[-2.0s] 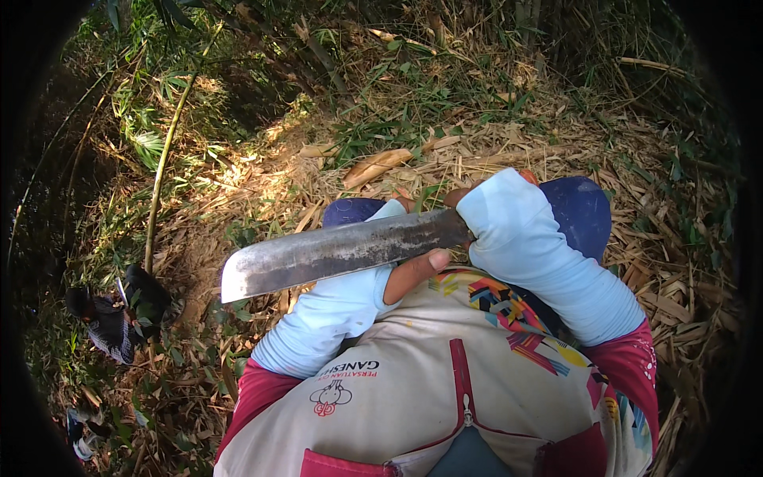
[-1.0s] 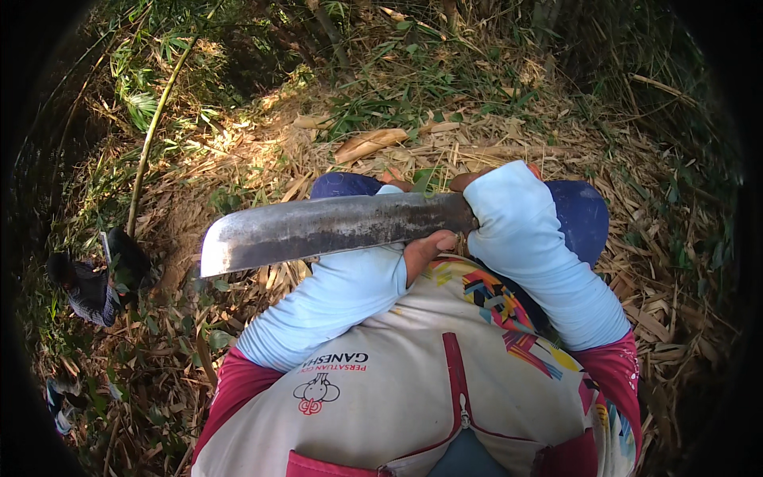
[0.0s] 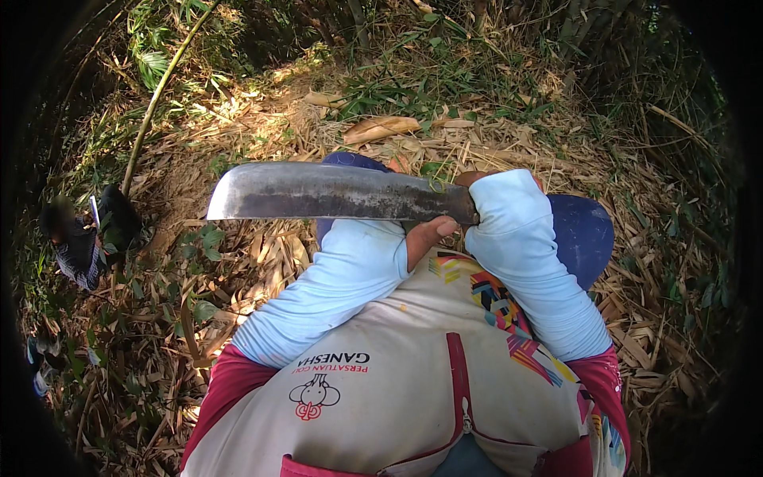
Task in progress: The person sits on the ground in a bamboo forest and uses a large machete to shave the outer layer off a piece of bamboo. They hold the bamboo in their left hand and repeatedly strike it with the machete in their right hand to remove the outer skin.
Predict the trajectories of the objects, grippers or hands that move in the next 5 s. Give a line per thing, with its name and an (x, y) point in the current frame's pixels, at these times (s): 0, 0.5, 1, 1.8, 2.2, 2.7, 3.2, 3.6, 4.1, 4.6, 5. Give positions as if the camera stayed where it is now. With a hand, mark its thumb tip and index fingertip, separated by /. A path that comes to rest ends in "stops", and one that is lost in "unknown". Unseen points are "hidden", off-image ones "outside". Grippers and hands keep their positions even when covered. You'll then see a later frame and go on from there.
large steel machete: (364, 194) (404, 116) (489, 91) (495, 87) (372, 206) (378, 222) (378, 223) (380, 216) (381, 209) (382, 206) (382, 188)
pointed bamboo strip: (426, 186) (407, 220) (371, 224) (367, 231) (418, 176) (422, 188) (423, 186) (425, 182) (426, 177) (429, 174) (432, 165)
left hand: (448, 229)/(426, 201) (445, 242)/(421, 198) (408, 209)/(412, 172) (415, 189)/(426, 165) (432, 249)/(436, 183) (448, 238)/(450, 182) (450, 251)/(443, 188) (453, 236)/(443, 190) (453, 240)/(437, 185) (461, 234)/(438, 192) (462, 220)/(441, 190)
right hand: (474, 219)/(467, 203) (467, 201)/(469, 184) (480, 192)/(486, 170) (486, 184)/(491, 163) (481, 221)/(466, 197) (478, 216)/(473, 211) (471, 208)/(469, 203) (469, 203)/(467, 200) (466, 201)/(468, 197) (467, 203)/(473, 197) (466, 208)/(474, 197)

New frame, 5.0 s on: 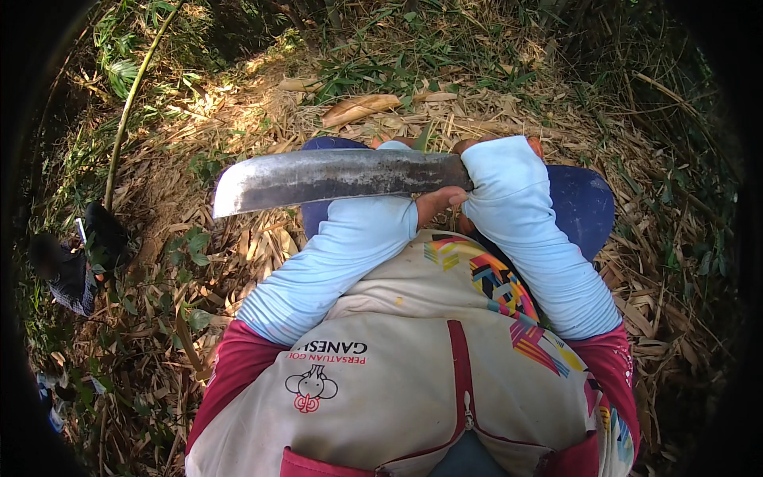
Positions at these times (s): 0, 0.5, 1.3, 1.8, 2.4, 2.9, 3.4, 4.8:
large steel machete: (367, 173) (372, 196) (374, 211) (374, 206) (372, 199) (365, 180) (361, 161) (366, 169)
pointed bamboo strip: (421, 144) (422, 162) (429, 169) (433, 167) (431, 163) (427, 152) (426, 148) (424, 144)
left hand: (459, 202)/(433, 171) (466, 217)/(435, 174) (468, 232)/(442, 177) (471, 228)/(438, 181) (457, 223)/(429, 170) (465, 209)/(427, 176) (460, 199)/(422, 168) (453, 199)/(434, 168)

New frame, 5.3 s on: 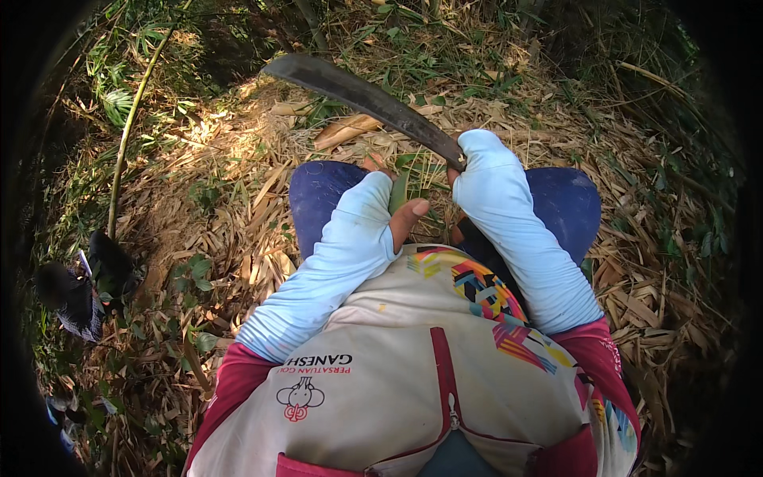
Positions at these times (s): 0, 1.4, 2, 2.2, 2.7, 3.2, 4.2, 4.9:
large steel machete: (387, 110) (484, 93) (344, 186) (336, 196) (320, 201) (320, 207) (328, 203) (332, 208)
pointed bamboo strip: (397, 198) (336, 238) (383, 154) (390, 155) (389, 153) (390, 155) (402, 159) (405, 164)
left hand: (422, 212)/(393, 188) (373, 200)/(363, 178) (390, 164)/(385, 134) (422, 217)/(389, 142) (441, 237)/(397, 137) (441, 218)/(389, 151) (447, 222)/(383, 150) (455, 229)/(389, 155)
right hand: (453, 168)/(460, 154) (469, 154)/(490, 110) (439, 192)/(432, 165) (430, 200)/(437, 186) (428, 206)/(435, 186) (426, 206)/(443, 192) (437, 205)/(444, 196) (441, 208)/(446, 197)

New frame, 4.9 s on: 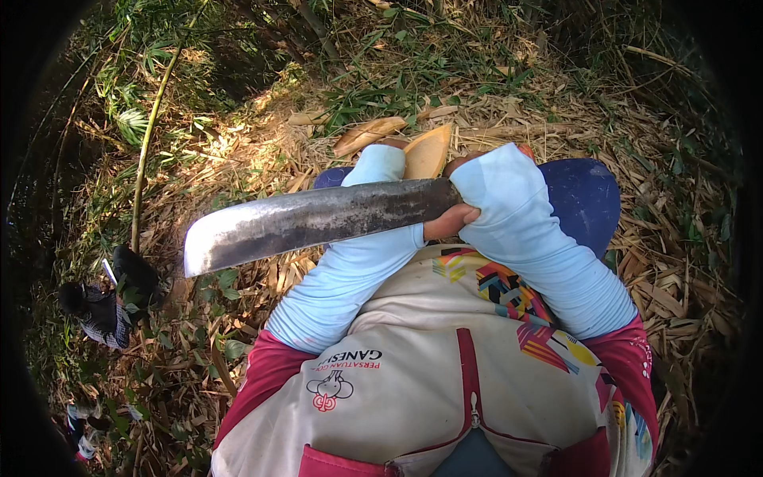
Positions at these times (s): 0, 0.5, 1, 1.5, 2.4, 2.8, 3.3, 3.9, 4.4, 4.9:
large steel machete: (355, 211) (360, 205) (362, 178) (359, 193) (363, 209) (365, 206) (362, 202) (363, 208) (357, 223) (358, 230)
pointed bamboo strip: (423, 165) (426, 161) (424, 146) (419, 156) (424, 166) (424, 164) (420, 163) (422, 169) (419, 178) (418, 183)
left hand: (476, 226)/(407, 157) (471, 220)/(412, 167) (466, 203)/(414, 161) (464, 218)/(414, 147) (470, 217)/(422, 169) (459, 214)/(421, 150) (459, 218)/(411, 145) (467, 222)/(417, 177) (456, 239)/(421, 166) (457, 238)/(415, 179)
right hand: (462, 206)/(466, 195) (461, 201)/(466, 192) (457, 187)/(467, 176) (456, 198)/(459, 183) (455, 210)/(457, 188) (455, 199)/(460, 181) (456, 195)/(463, 185) (462, 196)/(469, 184) (450, 214)/(455, 199) (447, 213)/(449, 192)

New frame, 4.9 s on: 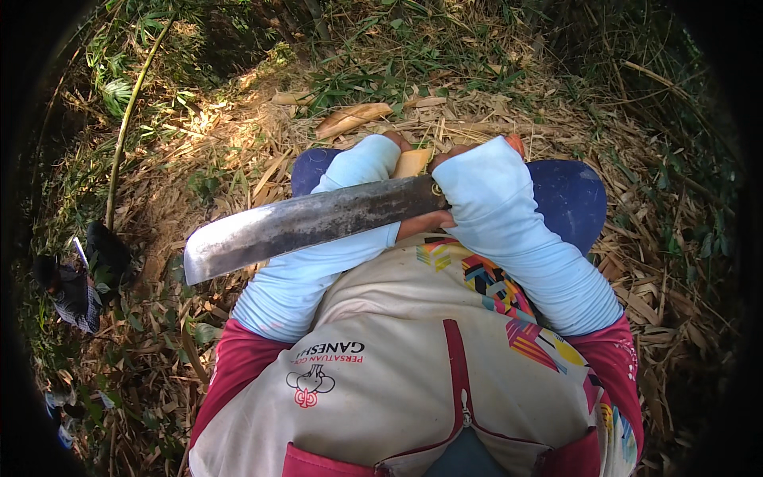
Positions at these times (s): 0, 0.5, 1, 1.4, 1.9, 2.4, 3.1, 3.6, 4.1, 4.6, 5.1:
large steel machete: (341, 212) (338, 206) (335, 216) (340, 219) (341, 214) (367, 83) outside (497, 37) outside (186, 115) (186, 123)
pointed bamboo strip: (409, 167) (405, 164) (408, 172) (411, 174) (408, 172) (372, 186) (321, 149) (242, 81) (212, 110) (232, 22) (238, 7)
left hand: (446, 227)/(406, 163) (445, 221)/(395, 177) (450, 228)/(402, 166) (446, 226)/(398, 186) (444, 222)/(397, 185) (415, 211)/(371, 184) (381, 71)/(331, 34) outside (241, 15)/(215, 1) (327, 67)/outside (396, 90)/(242, 22)
right hand: (436, 201)/(440, 180) (434, 200)/(442, 181) (435, 209)/(439, 187) (433, 202)/(435, 178) (445, 214)/(440, 175) (466, 121)/(465, 108) (513, 54)/(536, 24) (497, 86)/(508, 51) (419, 33)/(428, 0) (353, 12)/outside (368, 31)/outside

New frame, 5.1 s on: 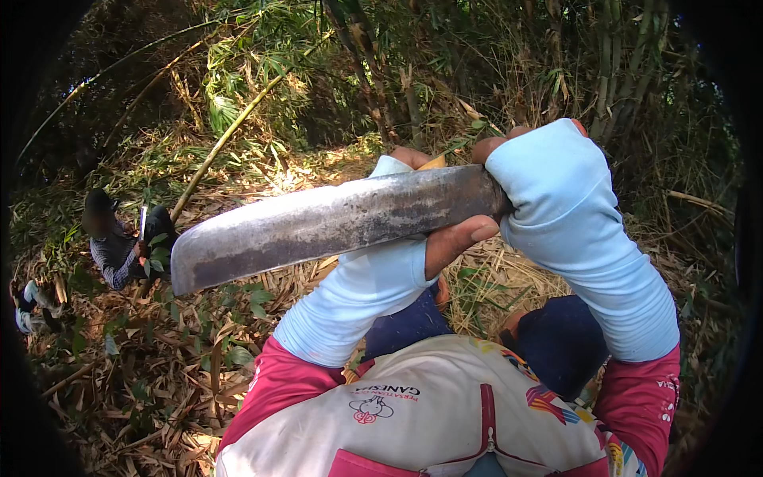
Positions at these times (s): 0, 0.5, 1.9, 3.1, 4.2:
large steel machete: (376, 211) (380, 245) (393, 244) (383, 232) (388, 235)
pointed bamboo strip: (432, 165) (430, 188) (433, 191) (419, 182) (428, 185)
left hand: (494, 243)/(427, 171) (499, 257)/(436, 180) (505, 265)/(438, 195) (488, 266)/(416, 194) (486, 263)/(420, 204)
right hand: (486, 204)/(483, 162) (485, 218)/(500, 203) (503, 212)/(512, 199) (506, 199)/(507, 196) (511, 214)/(503, 185)

